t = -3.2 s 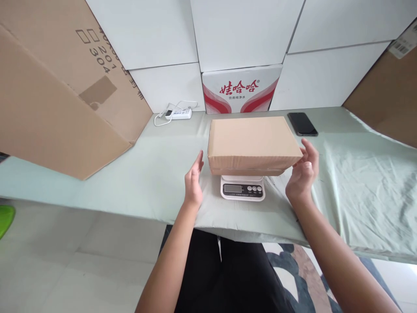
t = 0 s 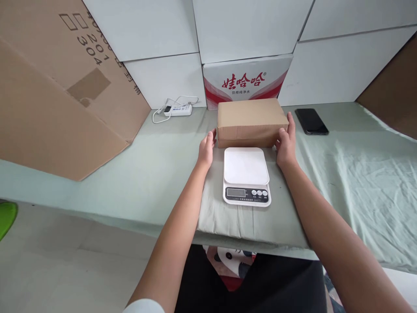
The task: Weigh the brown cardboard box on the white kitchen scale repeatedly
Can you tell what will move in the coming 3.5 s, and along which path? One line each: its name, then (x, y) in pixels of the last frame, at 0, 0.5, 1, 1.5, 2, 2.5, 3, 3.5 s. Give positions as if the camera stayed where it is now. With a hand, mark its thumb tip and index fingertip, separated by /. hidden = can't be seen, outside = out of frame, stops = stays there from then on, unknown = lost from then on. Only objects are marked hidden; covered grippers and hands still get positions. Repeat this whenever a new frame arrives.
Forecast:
small brown cardboard box: (251, 123) (251, 122) (256, 113) (260, 146) (261, 147) (259, 146) (260, 146) (259, 107)
left hand: (210, 128)/(218, 127) (211, 128)/(220, 127) (212, 134)/(218, 122) (205, 178)/(215, 155) (205, 175)/(215, 155) (185, 169)/(195, 149) (201, 171)/(212, 152) (207, 123)/(218, 114)
right hand: (279, 124)/(277, 109) (278, 124)/(277, 109) (282, 134)/(299, 103) (290, 174)/(311, 144) (292, 172)/(307, 144) (336, 164)/(351, 139) unknown

